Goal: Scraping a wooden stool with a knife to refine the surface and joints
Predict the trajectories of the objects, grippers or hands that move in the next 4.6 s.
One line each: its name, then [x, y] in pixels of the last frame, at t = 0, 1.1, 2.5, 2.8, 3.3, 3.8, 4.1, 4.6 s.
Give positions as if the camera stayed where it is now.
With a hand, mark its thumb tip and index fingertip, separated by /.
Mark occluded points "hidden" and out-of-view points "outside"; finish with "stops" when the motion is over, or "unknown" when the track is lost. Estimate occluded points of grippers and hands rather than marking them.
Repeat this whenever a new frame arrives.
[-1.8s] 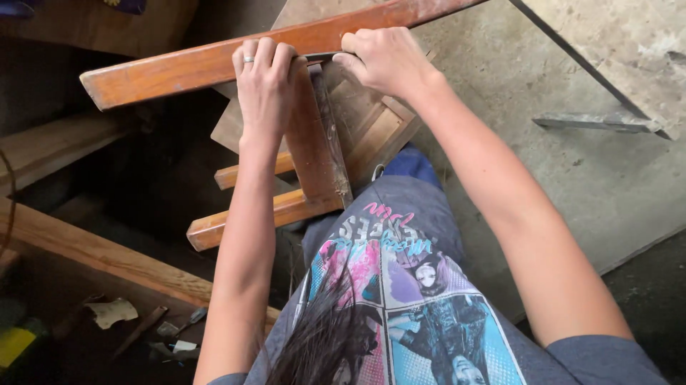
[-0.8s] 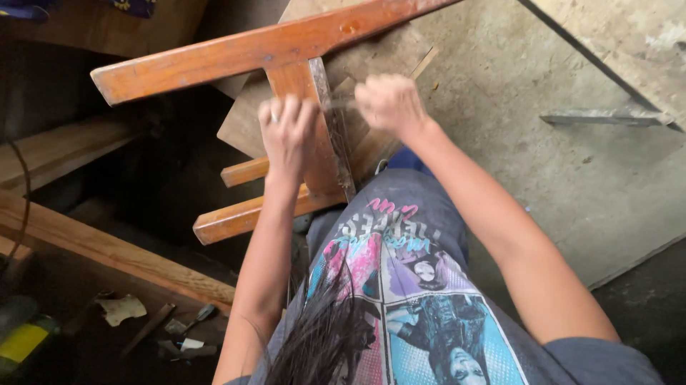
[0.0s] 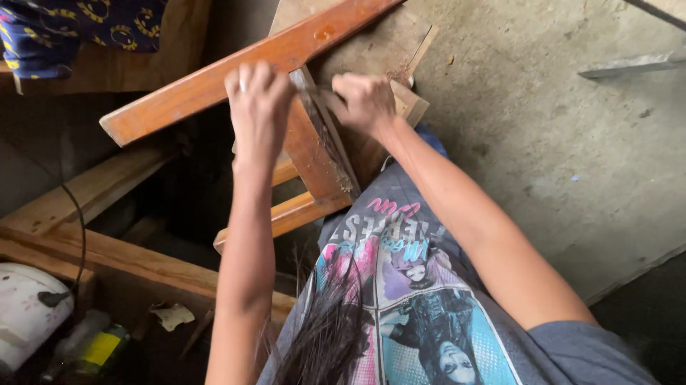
wooden-handled knife: [325, 94] [324, 109] [274, 45] [283, 60] [291, 70] [289, 95] [263, 32] [260, 19]
varnished wooden stool with backrest: [311, 139] [303, 146] [289, 121] [292, 124] [284, 118] [283, 122] [274, 120] [271, 117]
left hand: [297, 85]/[286, 95] [304, 111]/[290, 111] [252, 106]/[268, 116] [257, 111]/[271, 119] [242, 97]/[258, 108] [240, 95]/[252, 102] [238, 92]/[248, 102] [239, 88]/[250, 100]
right hand: [322, 95]/[344, 99] [310, 112]/[338, 110] [292, 42]/[313, 72] [298, 59]/[323, 76] [296, 62]/[318, 76] [298, 82]/[319, 94] [278, 33]/[292, 56] [279, 21]/[296, 53]

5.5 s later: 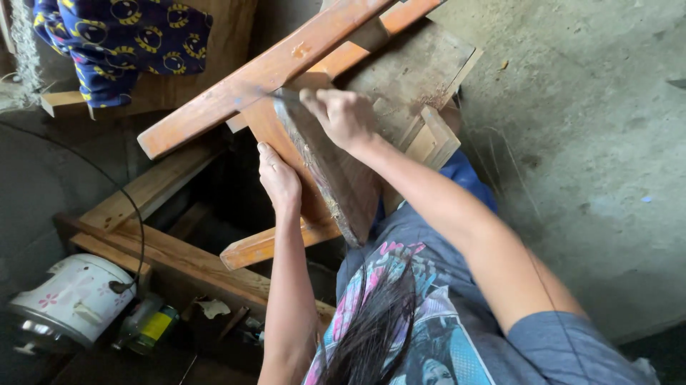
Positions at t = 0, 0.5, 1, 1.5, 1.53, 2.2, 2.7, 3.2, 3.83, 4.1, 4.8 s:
wooden-handled knife: [292, 97] [291, 89] [338, 165] [291, 100] [292, 102] [330, 167] [327, 164] [348, 164] [327, 122] [318, 127] [316, 126]
varnished wooden stool with backrest: [296, 155] [293, 155] [300, 154] [320, 166] [321, 168] [327, 174] [326, 179] stops
left hand: [260, 142]/[273, 145] [261, 142]/[270, 145] [263, 145]/[273, 146] [287, 173]/[299, 179] [288, 174]/[299, 179] [286, 178]/[298, 182] [283, 181]/[298, 184] [286, 181]/[299, 184] [257, 190]/[248, 177] [295, 135]/[286, 133] [287, 129]/[281, 140]
right hand: [300, 103]/[323, 115] [304, 97]/[326, 116] [346, 157]/[361, 163] [304, 104]/[327, 98] [303, 109]/[328, 103] [330, 162]/[359, 162] [328, 163]/[358, 161] [348, 161]/[371, 167] [334, 132]/[363, 133] [325, 130]/[356, 125] [320, 121]/[354, 112]

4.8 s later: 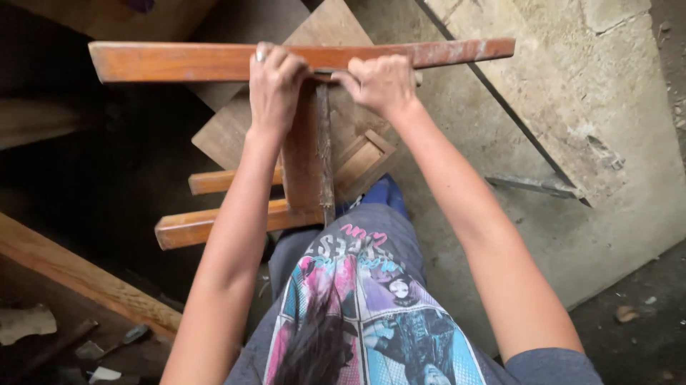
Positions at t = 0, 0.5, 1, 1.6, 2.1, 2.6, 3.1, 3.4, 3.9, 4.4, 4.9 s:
wooden-handled knife: [334, 74] [335, 75] [338, 81] [332, 83] [336, 81] [332, 76] [334, 74] [336, 73] [344, 106] [335, 74] [342, 78]
left hand: [312, 63]/[302, 70] [320, 79]/[308, 80] [314, 86]/[307, 90] [310, 73]/[302, 78] [309, 74]/[302, 79] [310, 72]/[301, 76] [310, 68]/[302, 74] [310, 68]/[303, 73] [320, 106]/[311, 107] [308, 76]/[301, 80] [315, 77]/[307, 80]
right hand: [335, 73]/[364, 78] [346, 79]/[366, 81] [338, 91]/[362, 91] [329, 83]/[358, 85] [331, 84]/[359, 88] [331, 77]/[358, 81] [327, 75]/[357, 75] [329, 77]/[358, 81] [334, 114]/[361, 115] [340, 68]/[366, 66] [346, 83]/[368, 89]

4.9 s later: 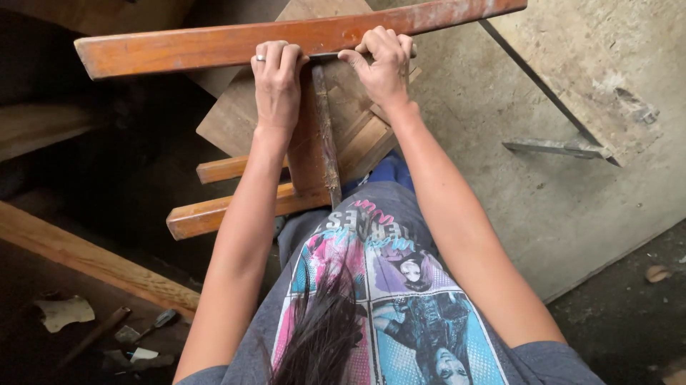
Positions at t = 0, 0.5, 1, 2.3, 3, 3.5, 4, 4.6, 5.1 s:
wooden-handled knife: [336, 55] [339, 101] [331, 77] [336, 109] [335, 122] [339, 56] [344, 56] [348, 135] [344, 85]
left hand: [306, 56]/[298, 60] [305, 96]/[302, 96] [297, 83]/[293, 85] [308, 111]/[303, 110] [303, 129]/[301, 126] [310, 56]/[303, 60] [311, 53]/[308, 55] [313, 133]/[312, 134] [303, 86]/[300, 89]
right hand: [340, 59]/[365, 63] [350, 87]/[367, 93] [332, 81]/[349, 78] [338, 109]/[353, 105] [350, 110]/[352, 118] [341, 60]/[353, 63] [352, 51]/[359, 59] [352, 127]/[356, 130] [364, 86]/[367, 88]

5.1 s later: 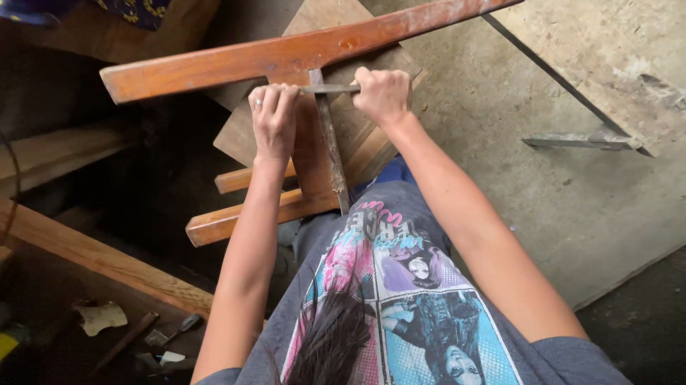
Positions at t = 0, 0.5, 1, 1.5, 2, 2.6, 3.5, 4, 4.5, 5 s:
wooden-handled knife: [341, 89] [364, 183] [335, 72] [346, 171] [338, 68] [348, 140] [350, 146] [347, 151] [337, 115] [354, 195]
left hand: [299, 93]/[297, 96] [327, 181]/[328, 181] [294, 55]/[289, 63] [309, 178]/[310, 179] [310, 60]/[295, 62] [309, 146]/[310, 144] [304, 154]/[310, 151] [306, 152]/[309, 155] [294, 118]/[290, 124] [308, 195]/[309, 200]
right hand: [362, 88]/[366, 90] [381, 174]/[383, 175] [352, 71]/[354, 78] [364, 169]/[363, 169] [346, 73]/[347, 77] [369, 137]/[370, 139] [374, 146]/[377, 148] [368, 146]/[372, 148] [374, 113]/[372, 114] [381, 190]/[384, 191]

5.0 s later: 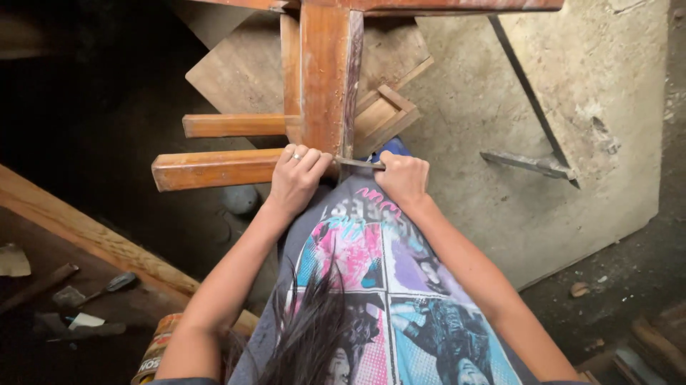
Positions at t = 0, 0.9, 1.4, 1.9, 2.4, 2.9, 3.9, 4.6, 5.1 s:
wooden-handled knife: [367, 165] [375, 140] [384, 55] [370, 147] [374, 93] [373, 150] [372, 83] [376, 92] [393, 90]
left hand: [328, 152]/[325, 159] [342, 133]/[335, 137] [348, 45]/[335, 51] [337, 138]/[332, 142] [349, 80]/[335, 82] [343, 140]/[335, 144] [336, 84]/[331, 82] [345, 87]/[336, 87] [364, 80]/[365, 83]
right hand: [386, 166]/[390, 168] [394, 149]/[397, 150] [404, 64]/[405, 68] [384, 151]/[385, 149] [393, 94]/[396, 100] [388, 150]/[391, 153] [396, 87]/[397, 85] [406, 86]/[406, 97] [404, 96]/[406, 103]

